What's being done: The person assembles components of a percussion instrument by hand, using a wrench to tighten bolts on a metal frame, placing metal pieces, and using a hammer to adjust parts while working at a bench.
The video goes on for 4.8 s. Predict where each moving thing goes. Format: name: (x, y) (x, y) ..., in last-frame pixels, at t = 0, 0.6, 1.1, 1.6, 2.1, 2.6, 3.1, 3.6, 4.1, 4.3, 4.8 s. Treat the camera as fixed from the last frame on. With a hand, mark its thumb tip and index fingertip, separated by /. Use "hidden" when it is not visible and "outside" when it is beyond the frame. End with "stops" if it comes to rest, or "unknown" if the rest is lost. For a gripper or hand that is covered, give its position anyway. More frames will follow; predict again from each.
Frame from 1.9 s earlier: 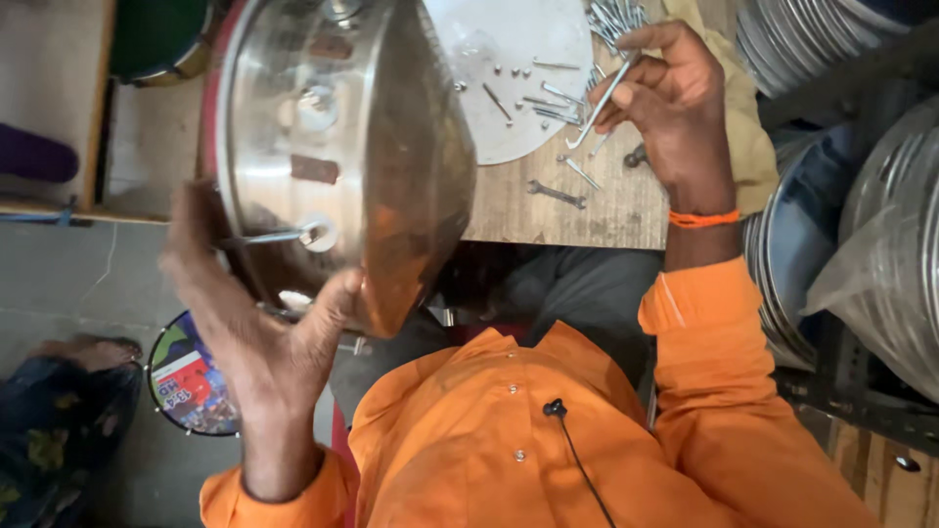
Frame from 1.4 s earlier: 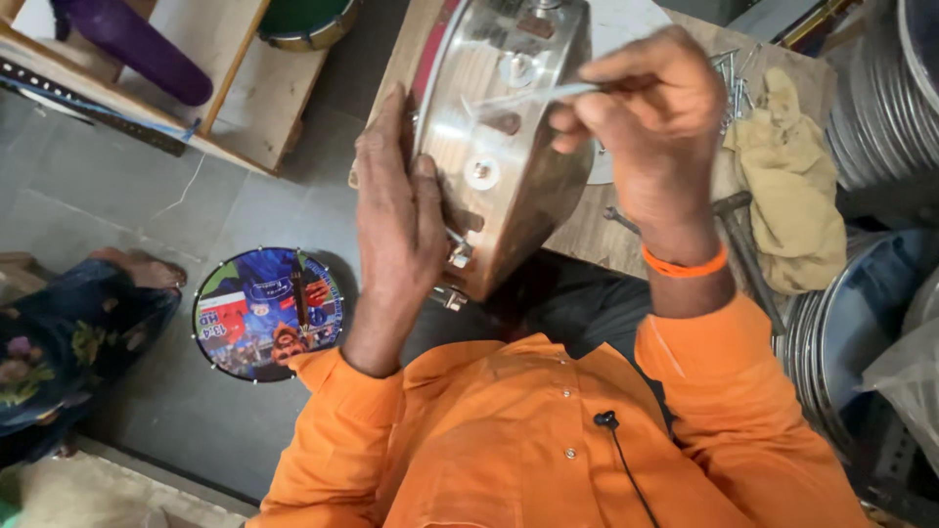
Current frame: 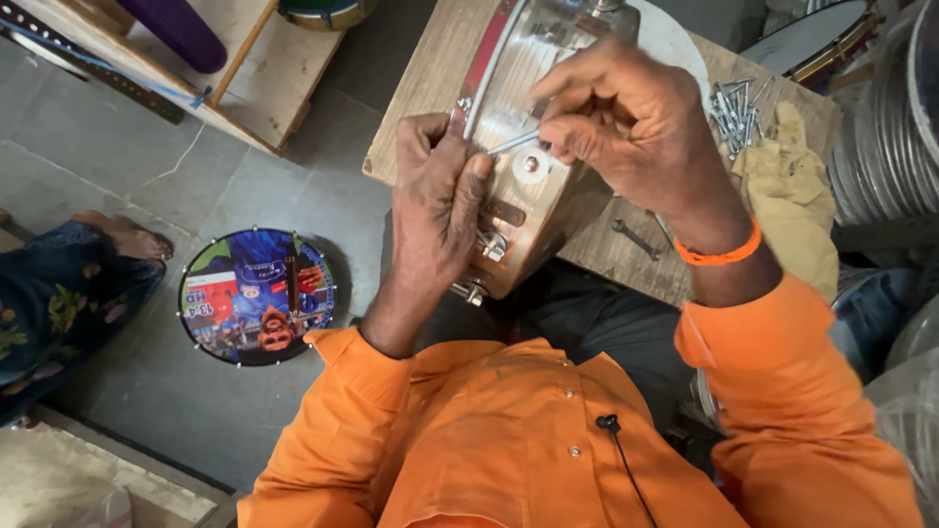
steel drum with red rim: (536, 147) (563, 137) (647, 102) (570, 130) stops
long steel hook bolt: (512, 142) (811, 142) (704, 236) (701, 243) (719, 263) (593, 300) (733, 199) hidden hidden hidden hidden
short steel bolt: hidden hidden hidden hidden (396, 231) (625, 267) (616, 278) (605, 289) (598, 298) (599, 297) (606, 276)
small open-ended wrench: (635, 239) (635, 239) (635, 239) (635, 239) (635, 239) (635, 239) (635, 239) (635, 239) (628, 244) (629, 251) (662, 298)
left hand: (487, 160)/(482, 156) (480, 168)/(439, 123) (488, 163)/(443, 101) (415, 124)/(418, 133) (342, 143)/(346, 157) (641, 302)/(630, 270) (622, 318)/(630, 291) (613, 321)/(607, 304) (589, 294)/(590, 306) (594, 295)/(590, 306) (601, 278)/(594, 282)
right hand: (542, 131)/(535, 105) (768, 185)/(769, 187) (687, 253)/(675, 244) (682, 268)/(671, 254) (682, 295)/(685, 286) (586, 318)/(586, 317) (704, 211)/(710, 212) (602, 324)/(598, 318) (646, 262)/(649, 254) (639, 265)/(645, 258) (698, 312)/(701, 305)

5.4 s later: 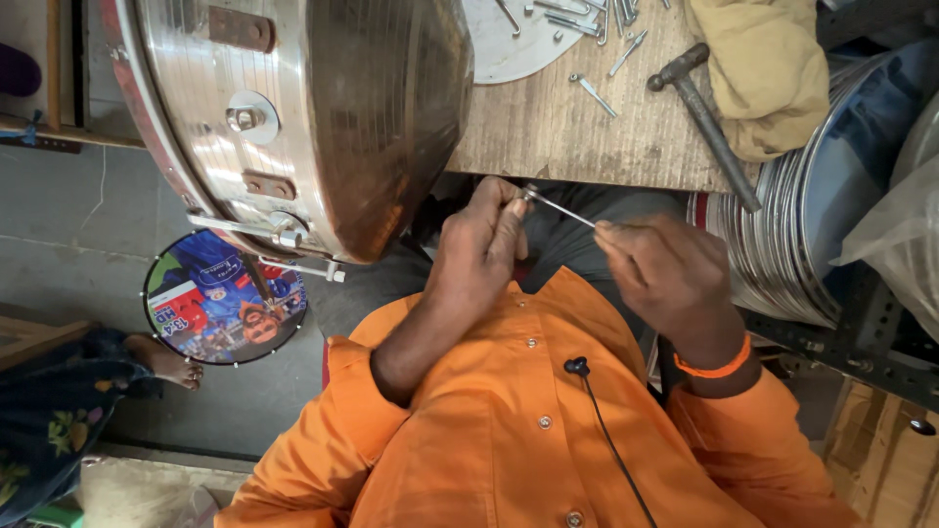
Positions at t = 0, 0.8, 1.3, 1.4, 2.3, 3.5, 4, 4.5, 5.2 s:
short steel bolt: (525, 197) (541, 215) (535, 212) (540, 212) (554, 214) (582, 245) (511, 233) (518, 220) (543, 206)
small open-ended wrench: (569, 213) (562, 208) (610, 201) (612, 204) (569, 213) (620, 218) (627, 152) (617, 62) (653, 109)
left hand: (519, 201)/(517, 210) (536, 224)/(531, 219) (526, 218)/(527, 237) (531, 218)/(532, 240) (549, 220)/(541, 235) (573, 240)/(558, 254) (502, 191)/(554, 185) (506, 194)/(524, 188) (535, 166)/(544, 181)
right hand: (600, 235)/(608, 227) (564, 227)/(571, 218) (613, 189)/(633, 175) (613, 195)/(637, 186) (580, 228)/(578, 219) (599, 232)/(597, 222) (605, 154)/(605, 156) (618, 71)/(625, 59) (638, 120)/(628, 123)

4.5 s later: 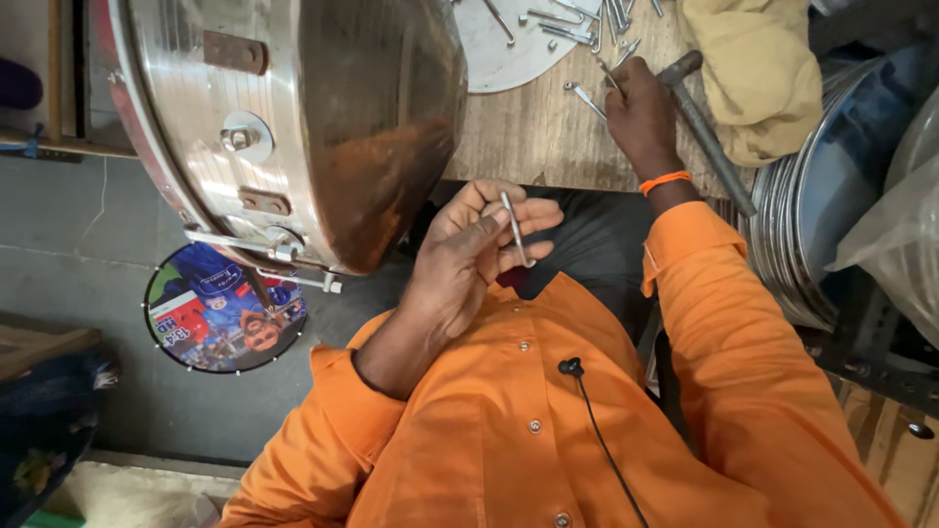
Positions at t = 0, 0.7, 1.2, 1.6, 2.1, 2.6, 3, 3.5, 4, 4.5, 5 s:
steel drum with red rim: (288, 110) (288, 110) (288, 110) (288, 110) (288, 110) (284, 115) (287, 113) (287, 116) (287, 133) (293, 137) (301, 137)
short steel bolt: (514, 229) (539, 216) (551, 101) (567, 80) stops
small open-ended wrench: (609, 76) (644, 122) (653, 70) (603, 129) stops
flat-ended steel hook bolt: hidden hidden hidden hidden hidden hidden (659, 11) (643, 36) (565, 48) (575, 25) (598, 25)
left hand: (502, 203)/(519, 198) (531, 177)/(540, 191) (537, 109)/(522, 96) (603, 218)/(624, 192) (277, 193)/(264, 158) (169, 228)/(162, 200) (165, 237)/(166, 211) (174, 226)/(181, 200) (163, 227)/(178, 202) (164, 232)/(186, 209) (165, 233)/(193, 209)
right hand: (611, 85)/(617, 74) (631, 132)/(622, 135) (640, 75)/(631, 62) (608, 143)/(597, 121) (651, 36)/(645, 23) (620, 47)/(633, 46) (649, 12)/(645, 15) (644, 38)/(638, 25) (592, 70)/(590, 64) (583, 44)/(582, 16) (601, 17)/(600, 4)

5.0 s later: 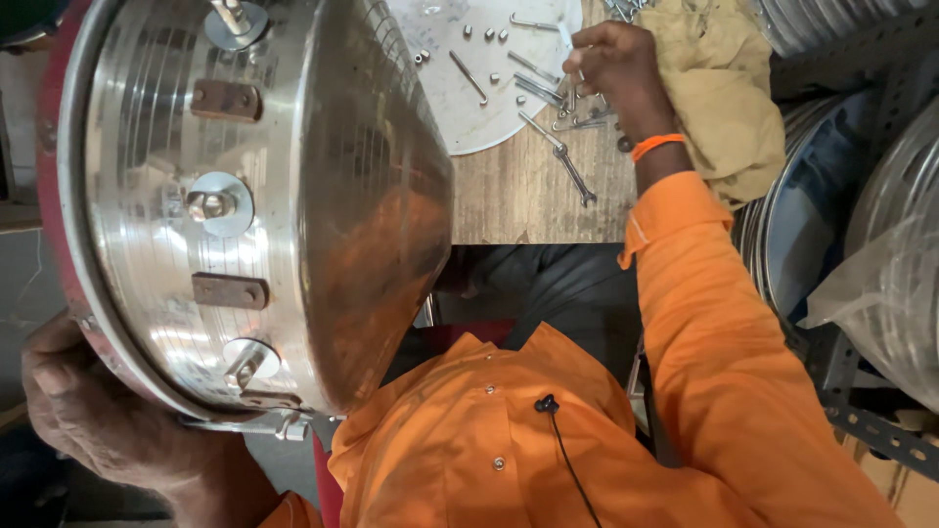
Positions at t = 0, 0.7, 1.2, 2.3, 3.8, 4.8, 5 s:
steel drum with red rim: (246, 205) (280, 234) (289, 259) (314, 274) (286, 256) stops
flat-ended steel hook bolt: (568, 59) (463, 110) (221, 229) (188, 264) (190, 285) (206, 296) (211, 295)
left hand: (83, 366)/(117, 323) (119, 328)/(110, 289) (154, 327)/(148, 299) (220, 299)/(127, 266) (183, 313)/(106, 294) (195, 329)/(128, 304) (192, 335)/(114, 309)
right hand: (571, 52)/(569, 37) outside (299, 269)/(293, 216) (239, 261)/(271, 240) (284, 283)/(285, 300) (277, 311)/(266, 295) (289, 310)/(278, 291)

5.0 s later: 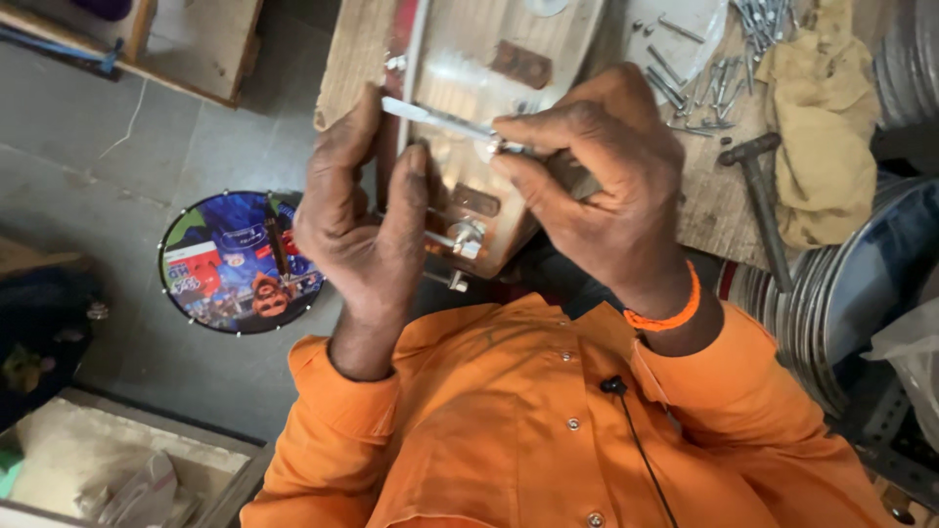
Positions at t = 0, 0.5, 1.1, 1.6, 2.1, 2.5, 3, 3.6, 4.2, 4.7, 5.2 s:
steel drum with red rim: (487, 117) (482, 97) (504, 112) (504, 135) (505, 140) (509, 137) (502, 134) (507, 135) (498, 136) stops
flat-ended steel hook bolt: (443, 122) (417, 136) (445, 128) (461, 108) (461, 109) (467, 110) (463, 110) (465, 114) (457, 118) stops
small steel nut: hidden hidden hidden (553, 134) (540, 130) (545, 132) (538, 139) (540, 136) (535, 143) stops
left hand: (406, 155)/(361, 109) (394, 156)/(340, 111) (412, 158)/(368, 113) (427, 143)/(385, 97) (431, 146)/(388, 100) (432, 144)/(393, 101) (429, 143)/(390, 100) (435, 137)/(394, 106) (441, 123)/(388, 100) stops
right hand: (490, 160)/(508, 130) (666, 97)/(657, 86) (707, 75)/(705, 56) (531, 146)/(563, 124) (519, 145)/(546, 119) (524, 151)/(552, 123) (539, 158)/(538, 124) (517, 166)/(543, 135) (523, 153)/(552, 132) (534, 157)/(544, 115) (513, 150)/(541, 138)

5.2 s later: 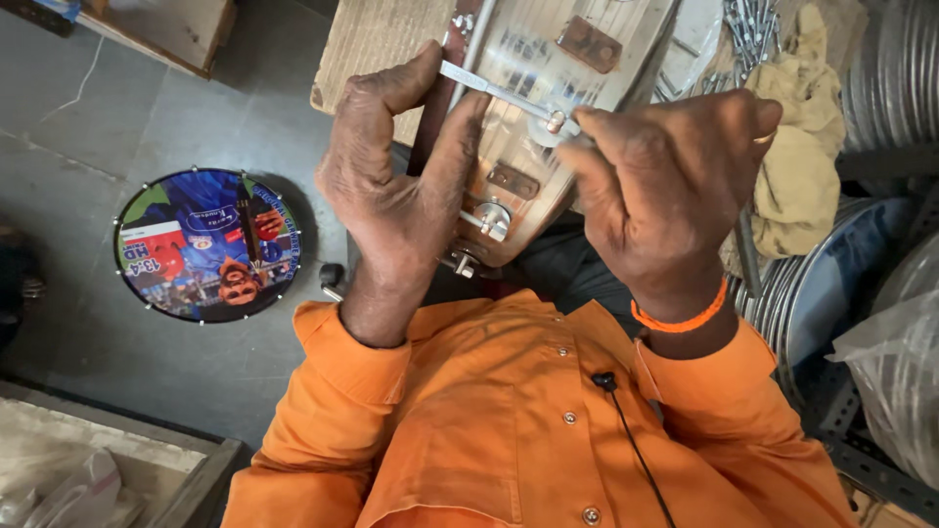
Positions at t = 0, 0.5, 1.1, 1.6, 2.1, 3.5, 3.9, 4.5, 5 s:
steel drum with red rim: (538, 117) (546, 115) (546, 115) (542, 113) (551, 114) (553, 106) (529, 97) stops
small open-ended wrench: hidden hidden hidden hidden hidden (661, 171) (657, 163) (674, 188) (697, 180)
flat-ended steel hook bolt: (499, 92) (509, 91) (510, 92) (507, 85) (519, 89) (506, 99) (468, 93) (474, 87) (484, 80)
left hand: (477, 98)/(432, 72) (483, 98)/(438, 67) (483, 97)/(441, 64) (477, 93)/(438, 65) (483, 100)/(445, 62) (472, 109)/(436, 76) (437, 103)/(394, 71) (446, 103)/(399, 62) (456, 97)/(412, 59)
right hand: (553, 132)/(584, 121) (561, 137)/(592, 111) (569, 145)/(601, 114) (568, 126)/(599, 119) (573, 133)/(599, 113) (680, 180)/(685, 167) (652, 169)/(666, 159) (676, 174)/(688, 156) (705, 157)/(718, 138)

